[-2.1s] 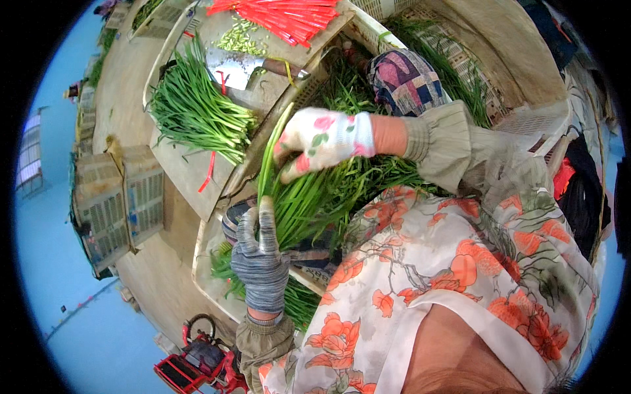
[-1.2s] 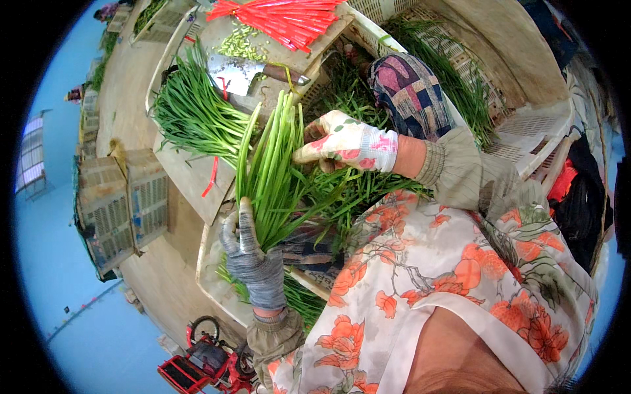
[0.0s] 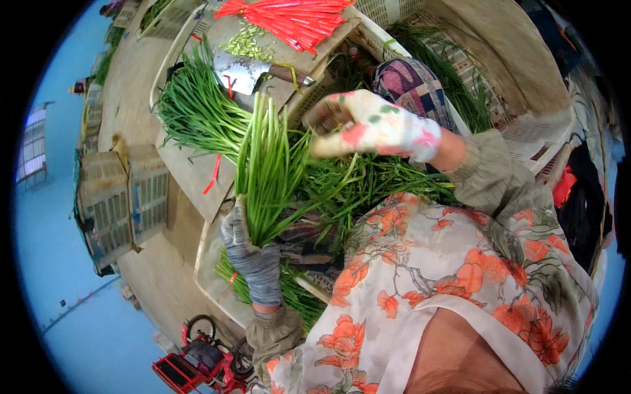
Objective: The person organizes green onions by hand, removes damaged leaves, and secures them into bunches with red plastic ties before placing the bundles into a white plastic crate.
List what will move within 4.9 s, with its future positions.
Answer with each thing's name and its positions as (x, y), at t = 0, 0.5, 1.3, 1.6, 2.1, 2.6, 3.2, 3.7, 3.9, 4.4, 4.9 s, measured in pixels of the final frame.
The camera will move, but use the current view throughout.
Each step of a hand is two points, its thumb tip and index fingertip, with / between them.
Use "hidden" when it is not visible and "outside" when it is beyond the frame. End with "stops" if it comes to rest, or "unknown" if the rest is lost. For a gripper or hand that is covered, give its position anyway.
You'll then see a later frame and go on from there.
small bunch of green onions: (264, 175) (278, 171) (283, 173) (292, 176) (267, 199) (292, 189) (282, 198) (284, 198) (284, 195) (273, 204) (291, 194)
left hand: (271, 229)/(242, 198) (281, 225)/(251, 196) (286, 222)/(250, 192) (291, 223)/(257, 195) (271, 251)/(243, 229) (290, 247)/(267, 218) (295, 257)/(281, 236) (303, 251)/(293, 239) (306, 245)/(294, 231) (292, 247)/(280, 236) (304, 248)/(293, 237)
right hand: (317, 157)/(314, 127) (305, 145)/(292, 129) (301, 113)/(298, 114) (307, 104)/(307, 110) (353, 95)/(337, 81) (311, 95)/(315, 86) (315, 140)/(312, 119) (304, 161)/(307, 140) (291, 156)/(295, 154) (392, 188)/(368, 180) (324, 154)/(321, 143)

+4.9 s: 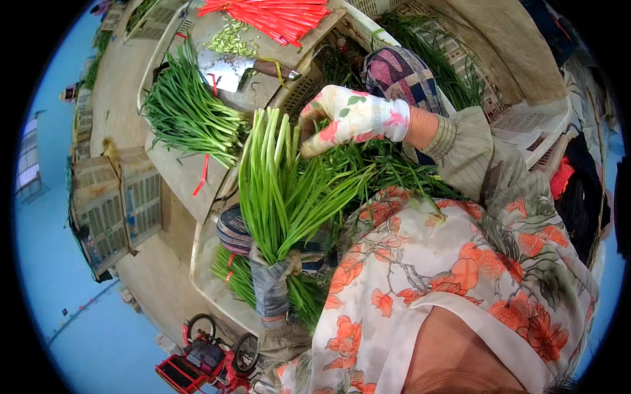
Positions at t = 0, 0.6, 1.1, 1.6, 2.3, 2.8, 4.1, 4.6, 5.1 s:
small bunch of green onions: (278, 195) (278, 195) (260, 208) (263, 205) (270, 191) (244, 221) (239, 193) (268, 195) (310, 173)
long green onion leaf: hidden hidden hidden hidden hidden (306, 90) (413, 82) stops
left hand: (295, 250)/(283, 239) (293, 247)/(282, 233) (282, 259)/(272, 244) (283, 257)/(272, 245) (295, 244)/(274, 225) (272, 264)/(256, 249) (267, 247)/(268, 225) (295, 246)/(293, 235) (339, 227)/(331, 214)
right hand: (307, 153)/(305, 141) (299, 97)/(302, 86) (305, 154)/(303, 120) (347, 29)/(329, 37) (281, 116)/(286, 121) outside (324, 165)/(307, 131) (372, 8)/(347, 10) (298, 143)/(280, 133)

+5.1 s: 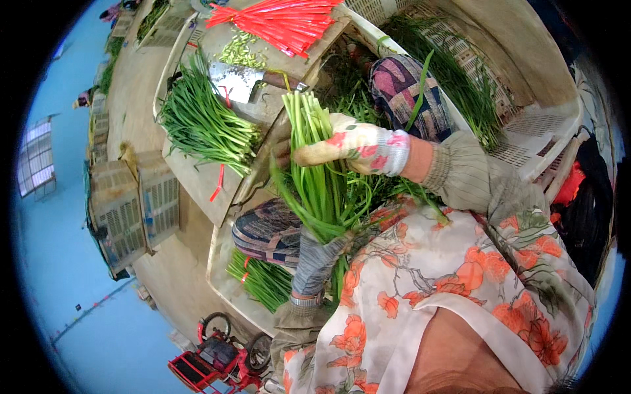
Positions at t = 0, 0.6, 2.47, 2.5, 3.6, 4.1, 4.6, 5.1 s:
small bunch of green onions: (317, 182) (344, 189) (339, 199) (339, 199) (351, 191) (446, 62) (441, 90) (376, 54)
left hand: (346, 233)/(339, 220) (299, 207)/(298, 187) (345, 197)/(354, 174) (345, 196)/(354, 173) (369, 201)/(374, 176) (386, 206)/(380, 178) (411, 31)/(469, 35) (362, 19)/(377, 4)
right hand: (304, 157)/(288, 146) (308, 154)/(308, 157) (331, 164)/(329, 152) (332, 161)/(329, 152) (331, 164)/(325, 157) (486, 10)/(473, 1) (441, 175)/(431, 162) (440, 145)/(461, 56)

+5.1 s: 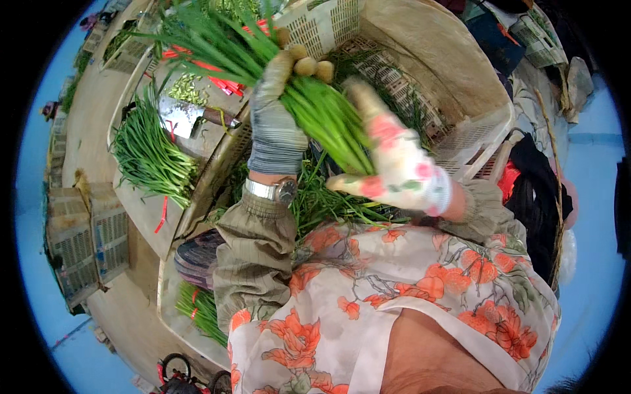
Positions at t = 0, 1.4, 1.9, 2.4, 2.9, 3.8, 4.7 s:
small bunch of green onions: (291, 89) (134, 150) (140, 149) hidden hidden hidden hidden
red plastic tie: (163, 213) (163, 213) (163, 213) (163, 213) (163, 213) (160, 213) (152, 204)
left hand: (280, 58)/(295, 43) (114, 150)/(118, 145) (158, 149)/(130, 156) (166, 147)/(148, 141) (155, 150)/(147, 142) (173, 224)/(178, 227) (155, 209)/(160, 210)
right hand: (351, 164)/(367, 81) (165, 185)/(175, 173) (176, 192)/(184, 177) (186, 227)/(198, 217) (207, 242)/(210, 238) (178, 121)/(185, 111) (186, 117)/(191, 112)

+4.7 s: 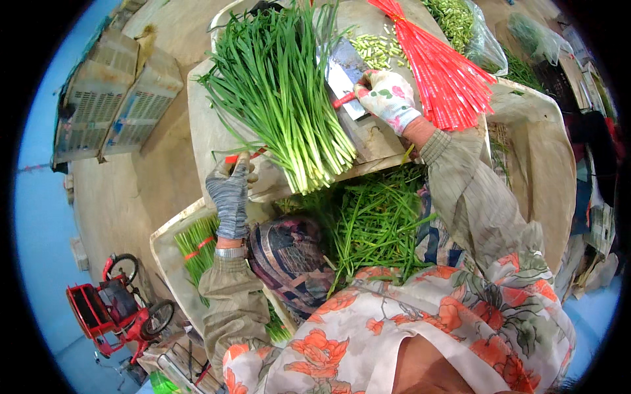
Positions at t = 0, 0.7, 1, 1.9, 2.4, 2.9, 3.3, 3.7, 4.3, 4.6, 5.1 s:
large bunch of green onions: (286, 98) (288, 84) (297, 77) (292, 67) (288, 91) (291, 77) (294, 73) (295, 82) (298, 79) (305, 66) (310, 74)
red plastic tie: (254, 154) (290, 98) (308, 91) (305, 102) (304, 108) (320, 103) (309, 103) (315, 102) (312, 106) (318, 103) (320, 102)
left hand: (245, 153)/(247, 156) (305, 100)/(303, 111) (318, 95)/(313, 105) (354, 86)/(341, 83) (324, 104)/(318, 102) (320, 107)/(312, 102) (315, 105)/(307, 104) (304, 103)/(296, 109) (297, 102)/(302, 109) (316, 89)/(314, 95) (315, 111)/(317, 110)
right hand: (358, 88)/(362, 86) (320, 113)/(325, 104) (326, 103)/(330, 98) (348, 72)/(348, 70) (329, 90)/(329, 73) (324, 95)/(325, 97) (317, 96)/(326, 96) (321, 91)/(332, 91) (326, 106)/(333, 104) (324, 119)/(326, 110) (320, 116)/(325, 115)

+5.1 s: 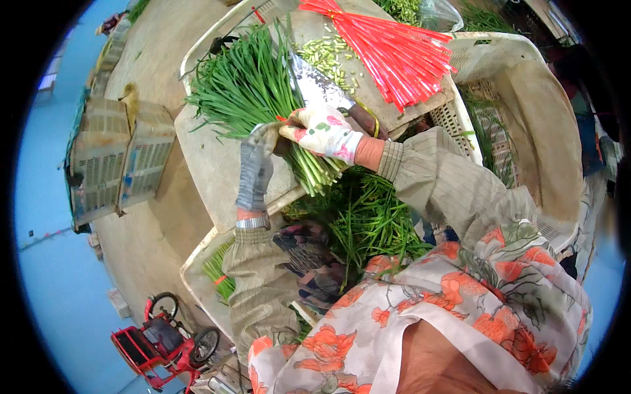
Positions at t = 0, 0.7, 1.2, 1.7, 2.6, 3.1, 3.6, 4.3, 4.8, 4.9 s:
large bunch of green onions: (264, 98) (266, 102) (267, 90) (271, 101) (271, 101) (267, 102) (243, 176) (239, 183) (247, 189) (247, 188)
red plastic tie: (281, 120) (284, 124) (291, 97) (292, 123) (290, 126) hidden hidden hidden hidden hidden
cleaver with wooden handle: (320, 87) (320, 87) (320, 87) (320, 87) (320, 87) (320, 87) (306, 90) (304, 69) (302, 49) (338, 27)
left hand: (279, 129)/(283, 127) (289, 129)/(289, 125) (286, 115)/(291, 112) (273, 133)/(271, 133) (268, 155)/(255, 141) (301, 153)/(326, 119) (291, 180)/(255, 121) (291, 154)/(263, 132) (309, 158)/(261, 115) (308, 156)/(258, 117)
right hand: (284, 133)/(291, 129) (290, 122)/(286, 116) (290, 135)/(294, 126) (291, 102)/(296, 87) (300, 117)/(320, 109) (311, 88)/(321, 76) (341, 114)/(346, 100) (338, 102)/(340, 99) (346, 83)/(352, 74) (348, 74)/(352, 65)

